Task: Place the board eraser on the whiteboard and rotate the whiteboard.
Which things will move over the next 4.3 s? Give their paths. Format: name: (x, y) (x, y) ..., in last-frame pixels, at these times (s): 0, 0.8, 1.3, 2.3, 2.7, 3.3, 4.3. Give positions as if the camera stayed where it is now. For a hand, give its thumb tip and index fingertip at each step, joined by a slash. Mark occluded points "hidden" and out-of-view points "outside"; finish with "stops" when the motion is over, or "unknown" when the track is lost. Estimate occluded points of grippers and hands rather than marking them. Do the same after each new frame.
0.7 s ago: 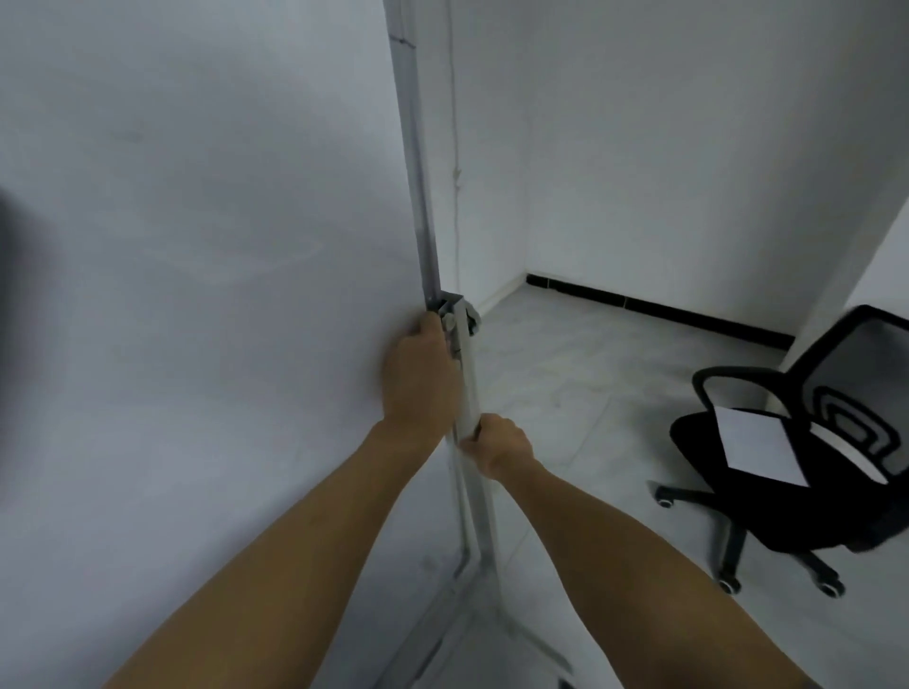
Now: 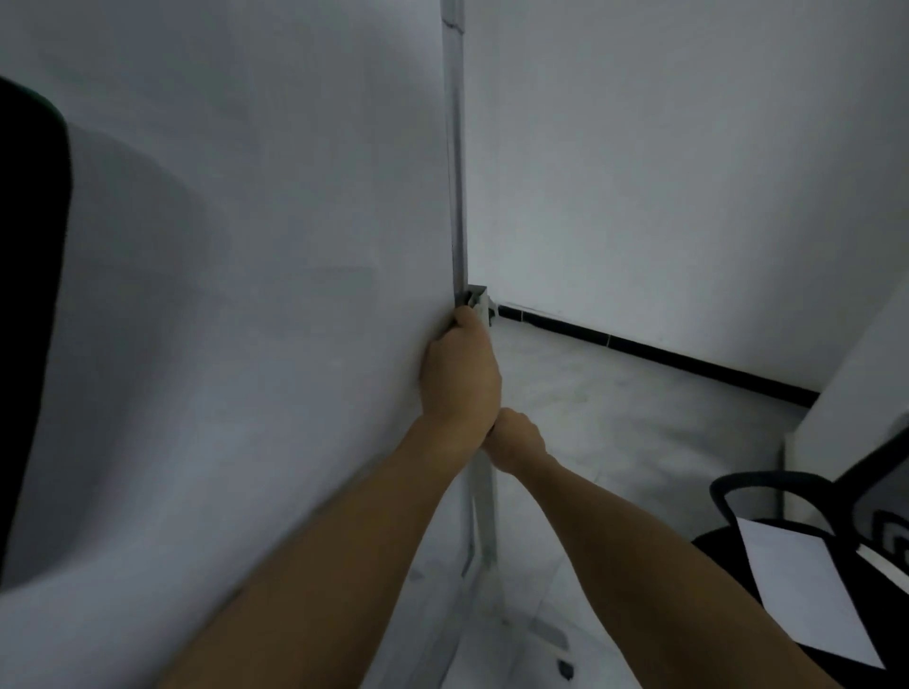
whiteboard on wheeled stand: (213, 341) (419, 191) (460, 162) (509, 144) (518, 145) (344, 278) (344, 278)
left hand: (467, 343)/(465, 325) (540, 198)/(537, 190) (555, 171)/(552, 165) (577, 141)/(575, 136) (582, 136)/(580, 131) (561, 175)/(557, 176) (457, 189)/(434, 220)
right hand: (481, 432)/(487, 438) (533, 271)/(535, 277) (547, 231)/(549, 238) (572, 189)/(574, 192) (577, 181)/(578, 186) (571, 207)/(573, 208) (505, 224)/(495, 215)

